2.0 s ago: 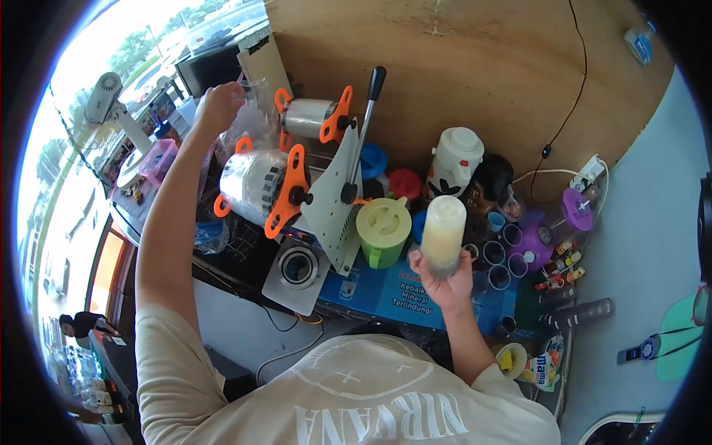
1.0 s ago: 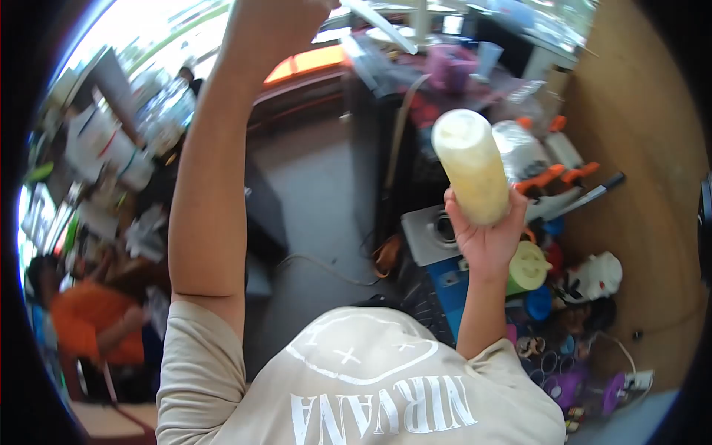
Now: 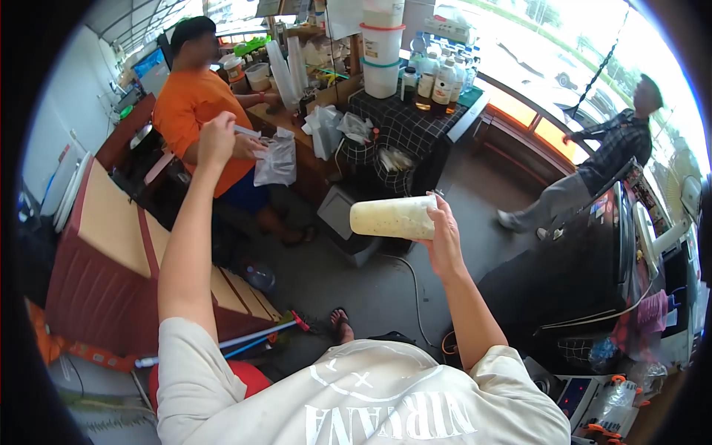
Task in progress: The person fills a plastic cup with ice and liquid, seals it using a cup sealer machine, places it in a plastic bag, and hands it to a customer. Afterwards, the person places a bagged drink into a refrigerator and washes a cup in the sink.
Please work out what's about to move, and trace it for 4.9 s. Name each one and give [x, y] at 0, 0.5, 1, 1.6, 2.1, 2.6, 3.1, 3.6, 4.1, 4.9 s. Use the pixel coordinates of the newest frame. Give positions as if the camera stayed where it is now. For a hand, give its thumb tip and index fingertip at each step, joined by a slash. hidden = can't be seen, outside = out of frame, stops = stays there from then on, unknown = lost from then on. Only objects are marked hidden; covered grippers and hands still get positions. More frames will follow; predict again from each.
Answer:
sealed plastic cup of yellow drink: [394, 218] [370, 194] [388, 189] [461, 180] [514, 103] [450, 68] [432, 90] [426, 92] [431, 87] [436, 92]
clear plastic carrier bag: [276, 158] [276, 158] [266, 181] [336, 144] [457, 75] [437, 79] [432, 87] [428, 78] [423, 89] [440, 86]
wrapped drinking straw: [245, 131] hidden hidden hidden hidden hidden hidden hidden [408, 88] hidden
left hand: [232, 115]/[231, 112] [272, 151]/[273, 153] [275, 181]/[276, 179] [315, 163]/[314, 162] [434, 95]/[436, 93] [424, 102]/[425, 99] [420, 95]/[424, 87] [414, 88]/[412, 64] [410, 86]/[408, 83] [440, 86]/[431, 70]
right hand: [432, 206]/[427, 191] [398, 185]/[403, 178] [415, 182]/[421, 179] [488, 174]/[487, 169] [541, 99]/[543, 95] [449, 69]/[459, 53] [432, 93]/[433, 76] [425, 98]/[430, 79] [425, 95]/[433, 81] [433, 115]/[443, 114]

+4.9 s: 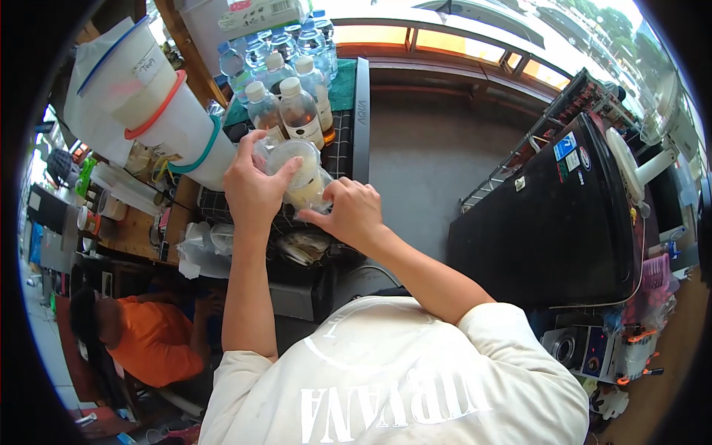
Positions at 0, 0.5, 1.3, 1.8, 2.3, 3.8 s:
sealed plastic cup of yellow drink: [299, 175] [277, 157] [310, 153] [544, 73] [538, 1] outside
clear plastic carrier bag: [303, 187] [289, 166] [306, 156] [541, 72] [537, 1] outside
left hand: [298, 159]/[266, 135] [297, 158]/[264, 133] [310, 152]/[310, 144] [476, 91]/[471, 78] [469, 27]/[460, 24] [379, 47]/[372, 50]
right hand: [319, 205]/[330, 190] [346, 170]/[334, 176] [368, 132]/[382, 135] [511, 74]/[511, 78] [452, 32]/[453, 34] [333, 12]/[333, 12]

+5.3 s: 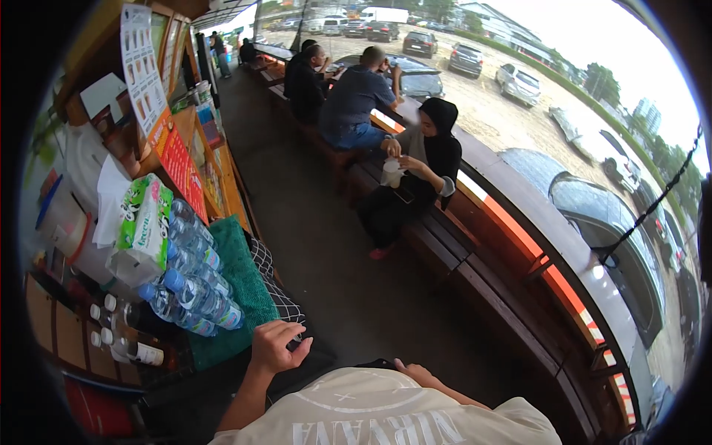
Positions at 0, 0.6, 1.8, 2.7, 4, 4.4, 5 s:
left hand: [308, 336]/[301, 329] [321, 366]/[319, 355] [316, 368]/[315, 354] [314, 358]/[311, 348] [307, 354]/[302, 350] stops
right hand: [394, 364]/[403, 374] [374, 424]/[371, 426] outside outside [328, 397]/[334, 397] [359, 410]/[367, 417] [377, 416]/[366, 423]

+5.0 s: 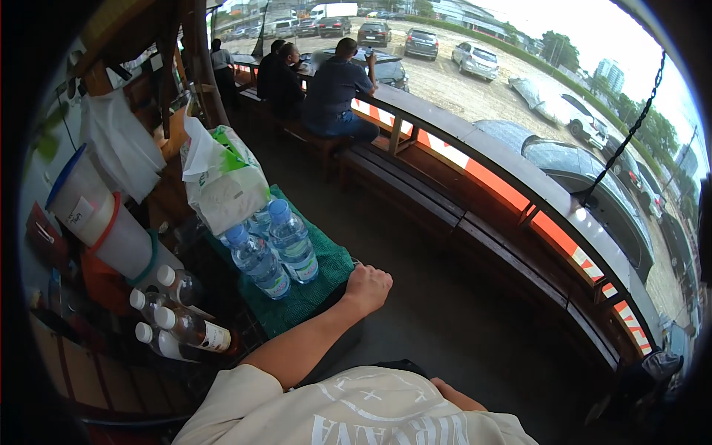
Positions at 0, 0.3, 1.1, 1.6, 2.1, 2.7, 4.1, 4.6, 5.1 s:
left hand: [384, 288]/[378, 282] [390, 290]/[384, 281] [398, 291]/[399, 278] [420, 319]/[423, 310] [420, 319]/[425, 307] [420, 323]/[425, 311] [418, 336]/[427, 325] [422, 345]/[425, 333] [446, 349]/[454, 342]
right hand: [430, 364]/[419, 376] [429, 372]/[432, 374] [421, 373]/[424, 373] [442, 286]/[428, 288] [436, 286]/[428, 289] [432, 287]/[425, 291] [425, 298]/[416, 301] [427, 301]/[419, 308] [456, 308]/[449, 312]

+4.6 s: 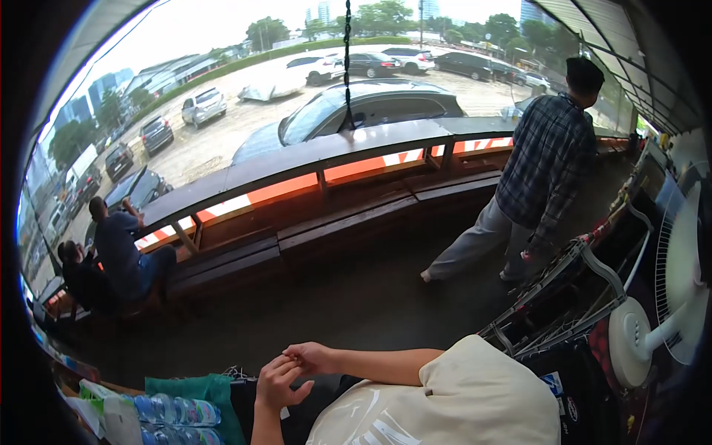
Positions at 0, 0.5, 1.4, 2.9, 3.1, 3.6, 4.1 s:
left hand: [310, 378]/[302, 369] [332, 359]/[330, 349] [298, 332]/[295, 334] [296, 329]/[294, 331] [296, 331]/[294, 332] [297, 326]/[295, 328] [304, 327]/[304, 326]
right hand: [285, 345]/[285, 356] [309, 324]/[307, 332] [285, 312]/[283, 314] [282, 310]/[285, 316] [280, 311]/[284, 317] [284, 310]/[286, 316] [288, 313]/[290, 315]

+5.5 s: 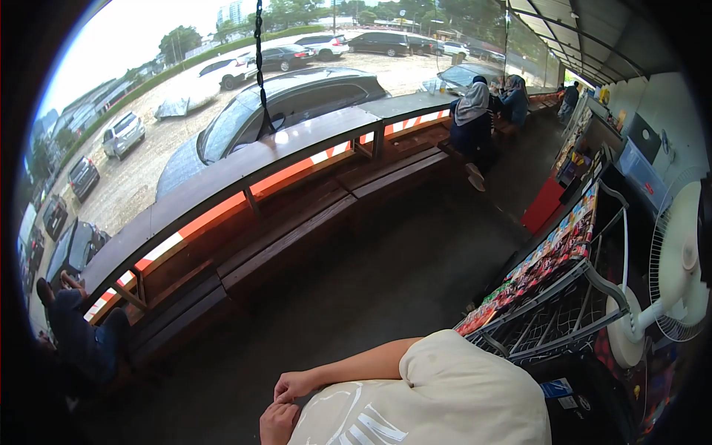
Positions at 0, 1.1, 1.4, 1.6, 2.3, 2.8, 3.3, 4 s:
left hand: [298, 412]/[296, 409] outside outside outside outside outside outside outside
right hand: [276, 400]/[278, 402] [339, 431]/[344, 428] [379, 437]/[376, 431] [379, 435]/[371, 434] outside outside outside [154, 399]/[144, 380]

